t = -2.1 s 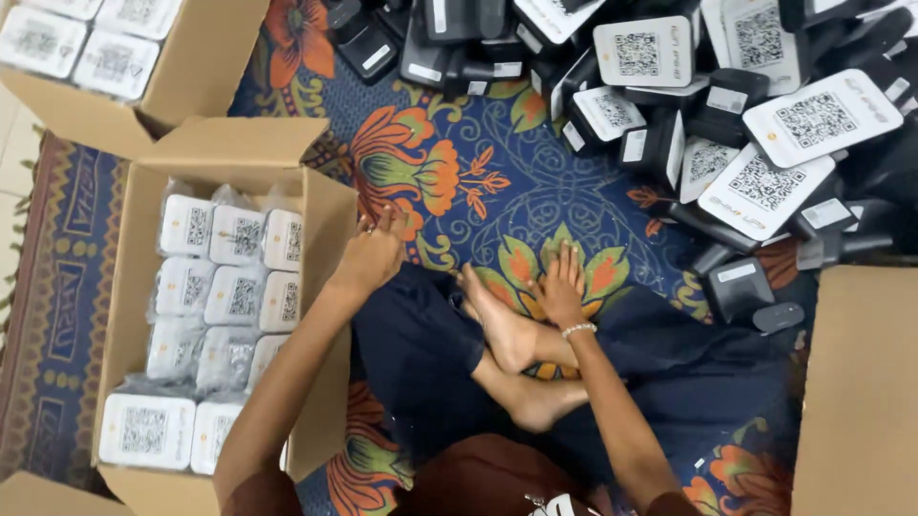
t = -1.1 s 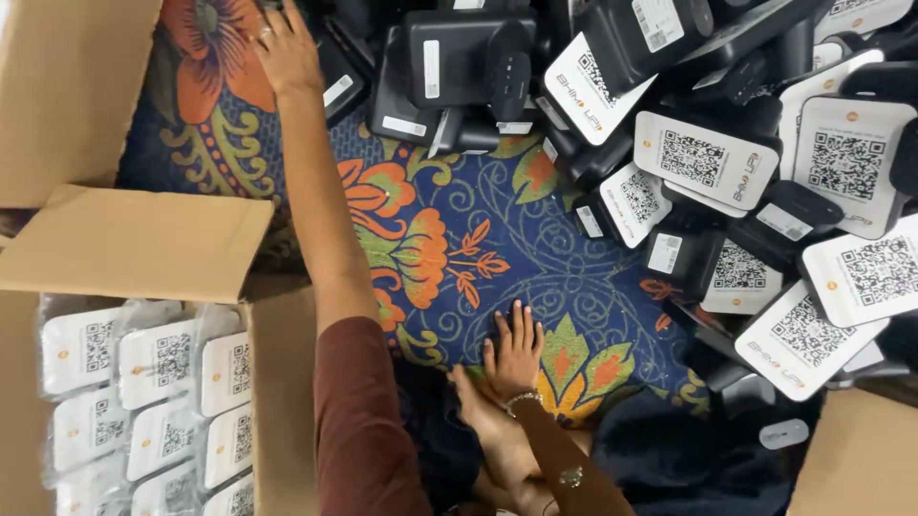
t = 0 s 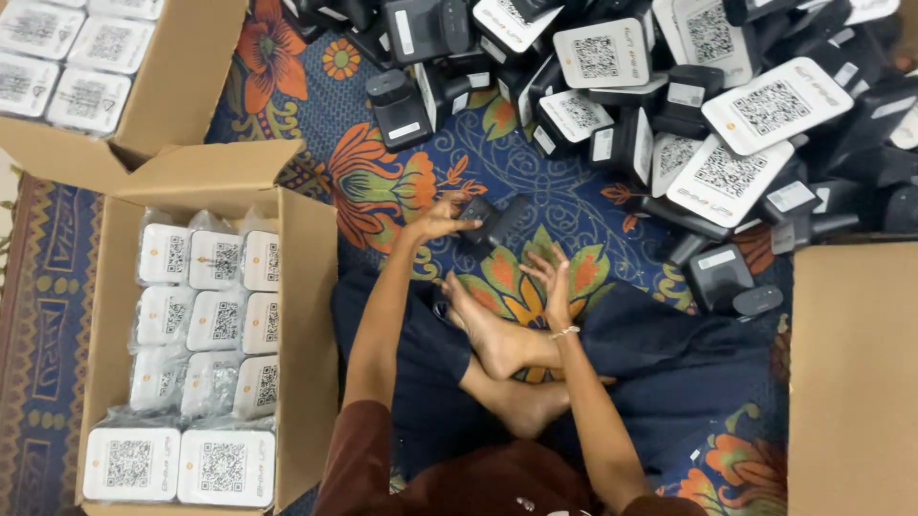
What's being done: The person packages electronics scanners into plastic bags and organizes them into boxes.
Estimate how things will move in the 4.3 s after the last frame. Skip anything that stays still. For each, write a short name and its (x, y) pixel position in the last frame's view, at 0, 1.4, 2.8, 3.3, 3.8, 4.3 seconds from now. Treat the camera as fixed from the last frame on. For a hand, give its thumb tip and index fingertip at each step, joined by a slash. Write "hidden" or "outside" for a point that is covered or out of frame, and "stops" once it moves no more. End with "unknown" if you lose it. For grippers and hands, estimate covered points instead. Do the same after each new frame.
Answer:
small black scanner with white QR-code face: (491, 222) (446, 217) (483, 249) stops
clear plastic bag: hidden hidden (599, 306) (548, 324) (478, 408) (487, 409)
left hand: (477, 225)/(465, 196) (454, 257)/(441, 235) (555, 329)/(546, 287) (462, 278)/(480, 280) (442, 318)/(448, 304) (454, 327)/(448, 304)
right hand: (561, 260)/(549, 243) (882, 421)/outside (615, 327)/(664, 305) (623, 384)/(629, 364) (527, 394)/(521, 371) (562, 370)/(552, 366)

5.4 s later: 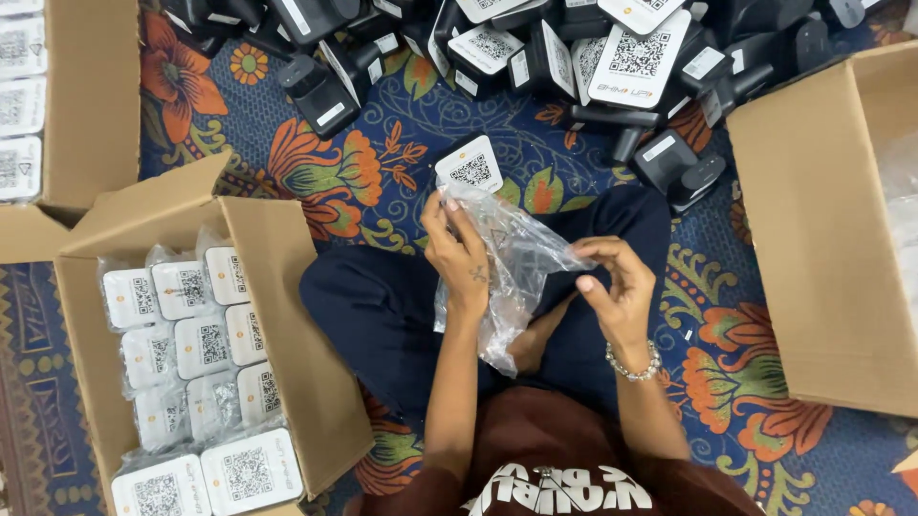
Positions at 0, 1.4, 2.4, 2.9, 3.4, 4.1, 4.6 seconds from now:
clear plastic bag: (505, 269) (552, 272) (544, 273) (517, 265) (544, 248) (587, 234) (580, 212)
left hand: (453, 204)/(440, 190) (480, 224)/(480, 225) (531, 197)/(522, 178) (466, 168)/(467, 177) (475, 167)/(473, 168) (498, 202)/(500, 191) (502, 203)/(493, 181)
right hand: (578, 272)/(582, 253) (612, 202)/(615, 202) (552, 199)/(554, 189) (619, 269)/(600, 223) (602, 279)/(605, 268) (701, 213)/(715, 205) (647, 242)/(651, 235)

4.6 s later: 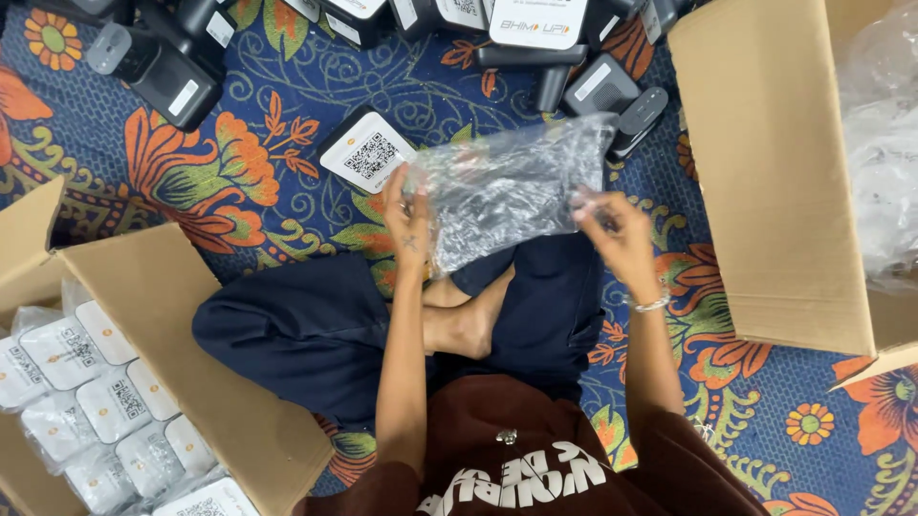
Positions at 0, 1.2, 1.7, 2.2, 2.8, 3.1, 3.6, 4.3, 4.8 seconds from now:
clear plastic bag: (505, 189) (501, 227) (500, 245) (495, 261) (475, 235) (510, 236) (516, 250) (519, 239) (450, 226)
left hand: (420, 188)/(405, 165) (422, 290)/(425, 295) (405, 273)/(406, 277) (415, 287)/(410, 288) (403, 300)/(401, 292) (442, 294)/(443, 276) (442, 287)/(427, 257) (426, 254)/(424, 245) (354, 264)/(346, 248)
right hand: (578, 214)/(582, 206) (609, 226)/(608, 229) (602, 261)/(593, 247) (588, 279)/(587, 272) (566, 220)/(576, 236) (589, 253)/(588, 252) (584, 223)/(577, 221) (615, 194)/(598, 214) (560, 154)/(553, 161)

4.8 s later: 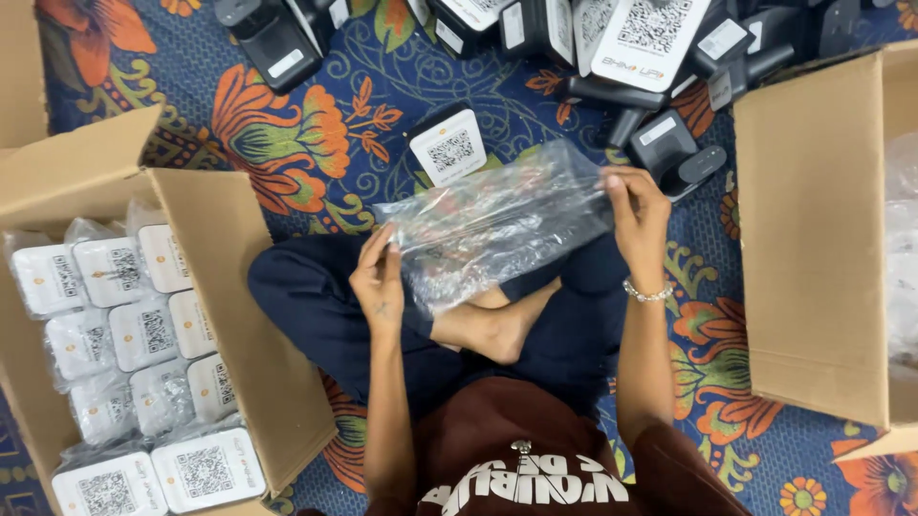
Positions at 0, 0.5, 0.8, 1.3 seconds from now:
clear plastic bag: (495, 226) (405, 262) (343, 309) (288, 258)
left hand: (395, 247)/(391, 230) (293, 307)/(268, 287) (465, 230)/(456, 182) (473, 226)/(427, 219)
right hand: (613, 177)/(603, 183) (504, 153)/(499, 151) (459, 214)/(459, 205) (465, 120)/(452, 114)

